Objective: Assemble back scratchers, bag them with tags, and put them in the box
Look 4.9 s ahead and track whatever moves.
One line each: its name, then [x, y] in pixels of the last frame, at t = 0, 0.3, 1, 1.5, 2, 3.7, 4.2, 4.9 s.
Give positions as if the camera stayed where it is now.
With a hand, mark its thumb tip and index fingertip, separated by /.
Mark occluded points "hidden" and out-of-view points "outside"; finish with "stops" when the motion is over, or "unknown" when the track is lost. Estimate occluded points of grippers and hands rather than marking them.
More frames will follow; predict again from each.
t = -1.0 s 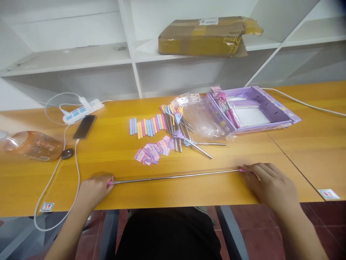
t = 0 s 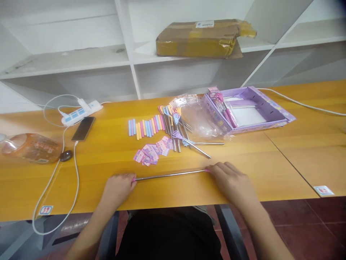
pink telescopic back scratcher: [170, 175] [167, 181] [164, 178] [162, 162] [162, 151] [180, 144] [174, 152] [173, 151]
clear plastic bag: hidden hidden hidden hidden [206, 125] [156, 168] [144, 157] [143, 155]
left hand: [131, 179]/[130, 182] [157, 179]/[155, 182] [155, 176]/[153, 180] [150, 169]/[154, 165] [151, 158]/[156, 162] [151, 154]/[158, 155] [134, 141]/[147, 147] [133, 138]/[148, 142]
right hand: [212, 170]/[209, 171] [179, 179]/[178, 187] [177, 175]/[179, 182] [185, 154]/[182, 145] [218, 125]/[217, 125] [182, 142]/[176, 149] [171, 153]/[173, 163] [172, 152]/[174, 161]

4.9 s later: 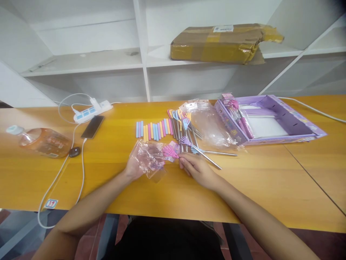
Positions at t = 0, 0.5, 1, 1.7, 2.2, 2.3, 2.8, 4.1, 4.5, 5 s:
pink telescopic back scratcher: [182, 158] [182, 161] [178, 164] [164, 155] [158, 150] [159, 151] [150, 157] [144, 149] [152, 154] [158, 157]
clear plastic bag: [150, 159] [135, 163] [136, 170] [136, 160] [126, 139] [125, 138] [137, 151] [142, 146] [148, 149] [155, 153]
left hand: [141, 140]/[155, 146] [139, 139]/[158, 149] [158, 157]/[167, 159] [154, 150]/[158, 152] [150, 146]/[152, 149] [150, 146]/[152, 149] [163, 163]/[167, 162] [163, 159]/[163, 163] [171, 172]/[170, 176] [168, 172]/[172, 179]
right hand: [181, 158]/[182, 169] [182, 160]/[185, 170] [178, 164]/[173, 154] [179, 164]/[179, 170] [181, 163]/[175, 160] [182, 162]/[176, 161] [176, 168]/[174, 161] [179, 170]/[174, 171] [176, 175]/[173, 175] [173, 176]/[170, 173]

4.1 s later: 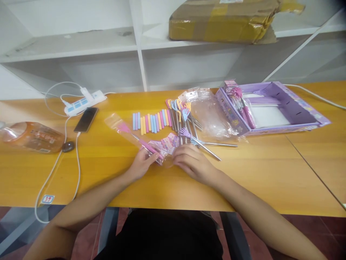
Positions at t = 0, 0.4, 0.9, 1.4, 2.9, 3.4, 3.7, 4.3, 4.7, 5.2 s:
pink telescopic back scratcher: [141, 142] [149, 148] [156, 150] [156, 150] [155, 158] [158, 156] [161, 157] [171, 176] [169, 193] [167, 200]
clear plastic bag: [138, 139] [145, 142] [152, 146] [150, 144] [147, 150] [152, 149] [157, 151] [169, 171] [168, 188] [166, 192]
left hand: [161, 153]/[161, 156] [169, 166]/[169, 169] [167, 165]/[170, 172] [171, 173]/[168, 175] [171, 179]/[174, 186] [169, 178]/[172, 187] [170, 181]/[165, 194] [165, 206]/[158, 208] [160, 155]/[160, 144] [162, 157]/[164, 158]
right hand: [178, 163]/[173, 165] [175, 168]/[171, 169] [171, 169]/[168, 166] [170, 170]/[167, 164] [170, 179]/[176, 179] [171, 174]/[174, 183] [174, 172]/[174, 182] [169, 169]/[169, 173] [165, 189]/[171, 191] [175, 154]/[170, 152]

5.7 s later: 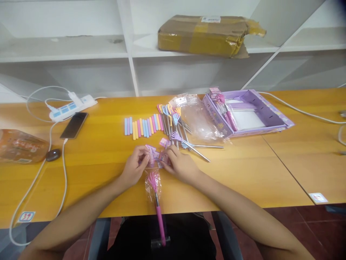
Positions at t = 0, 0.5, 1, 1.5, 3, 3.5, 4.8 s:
pink paper tag: hidden hidden [166, 143] [172, 145] [165, 152] [164, 154] [160, 161]
left hand: [149, 155]/[149, 153] [151, 159]/[152, 158] [151, 157]/[153, 160] [152, 159]/[159, 154] [144, 159]/[161, 152] stops
right hand: [162, 162]/[164, 154] [163, 163]/[165, 153] [168, 155]/[166, 157] [171, 149]/[170, 140] [171, 152]/[168, 150] [170, 154]/[165, 149] [169, 161]/[160, 157]

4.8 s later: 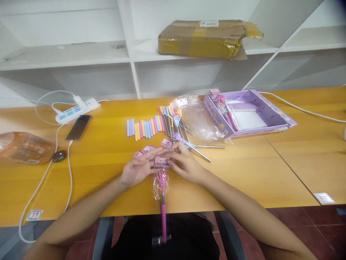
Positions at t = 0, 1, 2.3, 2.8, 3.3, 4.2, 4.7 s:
pink telescopic back scratcher: [164, 204] [162, 205] [161, 206] [163, 206] [164, 189] [199, 117] [244, 105]
clear plastic bag: [162, 198] [160, 199] [159, 200] [161, 199] [162, 183] [196, 108] [244, 98]
pink paper tag: [162, 162] [159, 162] [158, 164] [161, 163] [148, 150] [186, 73] [241, 73]
left hand: [145, 161]/[163, 150] [159, 168]/[161, 152] unknown
right hand: [170, 161]/[161, 157] [171, 163]/[160, 164] [172, 171]/[164, 176] [174, 157]/[171, 156] [172, 158]/[167, 152] [200, 122]/[200, 120] [242, 112]/[239, 111]

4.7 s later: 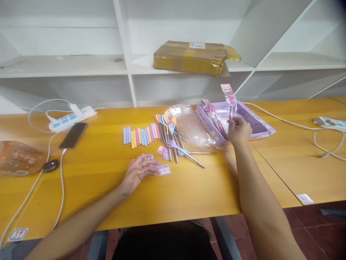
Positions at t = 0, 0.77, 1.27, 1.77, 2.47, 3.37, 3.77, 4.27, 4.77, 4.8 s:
pink telescopic back scratcher: [231, 116] [221, 123] stops
clear plastic bag: [231, 110] [217, 119] stops
pink paper tag: [227, 89] [205, 103] stops
blue handle grip: [124, 136] [124, 136] [124, 136] [124, 136] [124, 136] [122, 136] [119, 139] [126, 142] [142, 153] [143, 153]
left hand: [145, 169]/[152, 157] [149, 174]/[157, 162] [151, 175]/[157, 163] [152, 176]/[158, 164] [133, 160]/[132, 157] [124, 142]/[125, 138] [119, 145]/[116, 138] [125, 149]/[126, 140] [139, 161]/[143, 149] [139, 161]/[143, 150]
right hand: [231, 122]/[228, 121] [219, 126]/[222, 125] [228, 123]/[232, 118] unknown

